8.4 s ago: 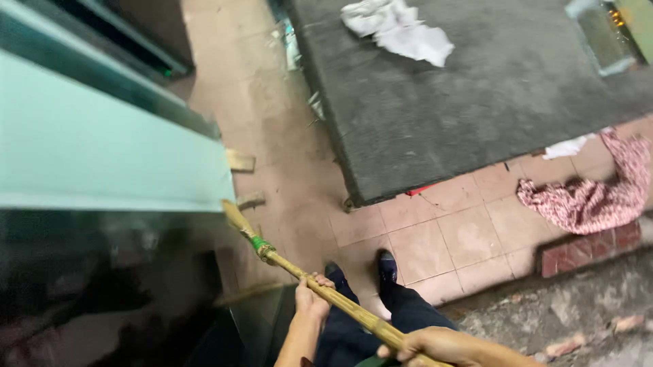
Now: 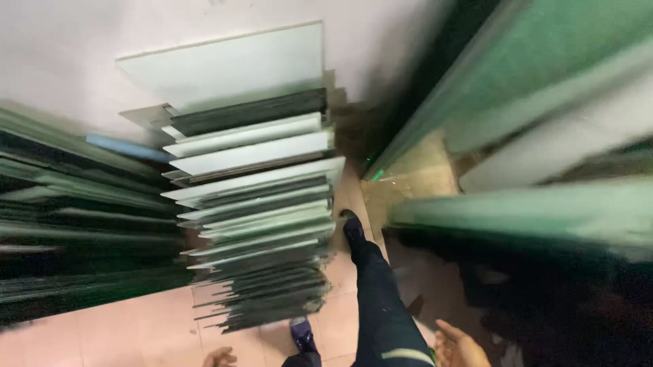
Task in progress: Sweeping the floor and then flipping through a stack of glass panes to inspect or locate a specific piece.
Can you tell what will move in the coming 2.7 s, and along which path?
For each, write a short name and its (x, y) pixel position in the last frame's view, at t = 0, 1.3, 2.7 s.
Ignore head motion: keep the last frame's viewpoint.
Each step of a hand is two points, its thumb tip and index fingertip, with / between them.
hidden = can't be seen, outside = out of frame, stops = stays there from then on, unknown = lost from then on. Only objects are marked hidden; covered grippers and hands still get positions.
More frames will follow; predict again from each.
stack of dark glass panes: (260, 301) (268, 278) (280, 291)
left hand: (211, 349)/(231, 341) (293, 267)/(297, 270) (285, 282)/(277, 284)
right hand: (441, 325)/(439, 321) (412, 272)/(408, 270) outside

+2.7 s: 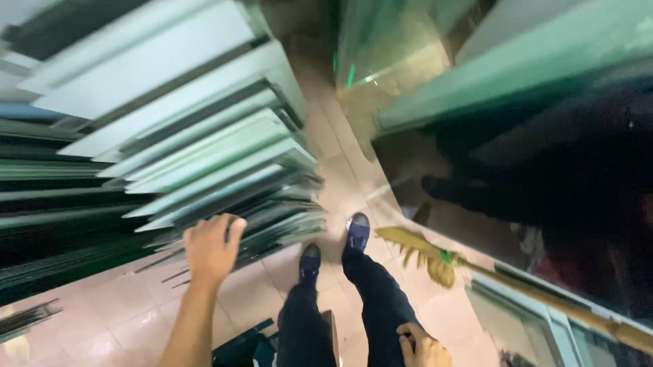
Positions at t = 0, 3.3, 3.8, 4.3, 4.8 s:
stack of dark glass panes: (250, 232) (272, 287) (269, 278) (269, 275) (274, 265)
left hand: (241, 222)/(237, 226) (242, 233)/(241, 231) (253, 263)/(256, 252) (259, 277)/(255, 259) (260, 264)/(239, 243)

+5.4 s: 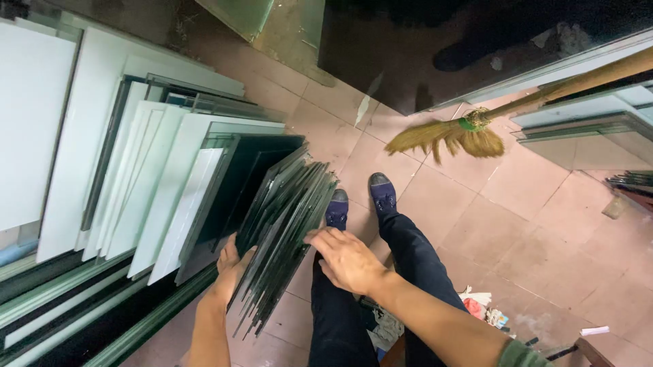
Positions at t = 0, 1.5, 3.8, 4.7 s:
stack of dark glass panes: (284, 240) (273, 242) (250, 274) (261, 280)
blue tinted glass pane: hidden (317, 263) (370, 162) (278, 223)
left hand: (253, 246)/(234, 232) (255, 244)/(233, 231) (275, 268)/(252, 249) (288, 273)/(265, 254)
right hand: (322, 262)/(306, 240) (311, 277)/(327, 259) (428, 227)/(372, 189) (252, 240)/(231, 250)

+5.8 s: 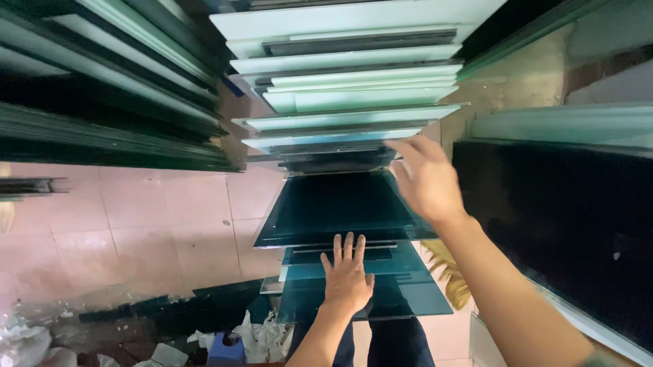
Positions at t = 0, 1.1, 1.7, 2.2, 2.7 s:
stack of dark glass panes: (342, 250) (387, 235) (376, 230) (369, 235) (361, 225)
left hand: (373, 275)/(363, 237) (369, 224)/(355, 189) (374, 233)/(355, 195) (370, 227)/(355, 195) (362, 210)/(350, 181)
right hand: (401, 166)/(391, 144) (390, 267)/(399, 258) (385, 279)/(396, 260) (383, 280)/(398, 261) (377, 278)/(395, 263)

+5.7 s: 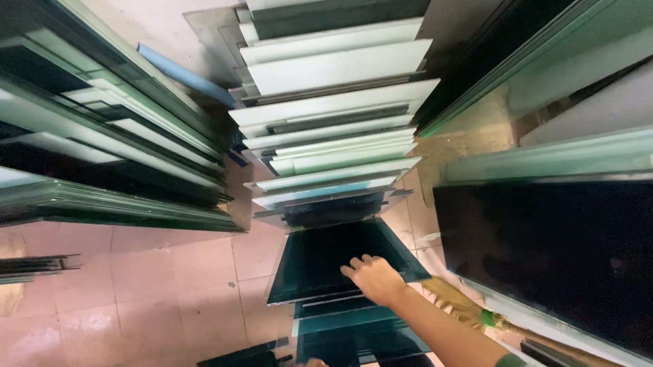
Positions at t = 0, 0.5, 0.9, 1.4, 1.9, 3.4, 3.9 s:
stack of dark glass panes: (342, 294) (352, 294) (368, 289) (364, 281) (359, 278) (371, 290) (366, 286)
blue tinted glass pane: (326, 202) (338, 202) (340, 250) hidden hidden hidden hidden
grey tinted glass pane: hidden hidden (340, 203) (337, 206) (347, 198) (378, 227) (375, 239)
small white glass pane: (321, 192) (321, 192) (321, 192) (321, 192) (321, 192) (312, 201) (322, 236)
right hand: (366, 278)/(344, 270) (352, 293)/(347, 279) (393, 302)/(388, 284) (368, 281)/(368, 267) (364, 288)/(368, 275) (363, 283)/(376, 254) (363, 283)/(374, 255)

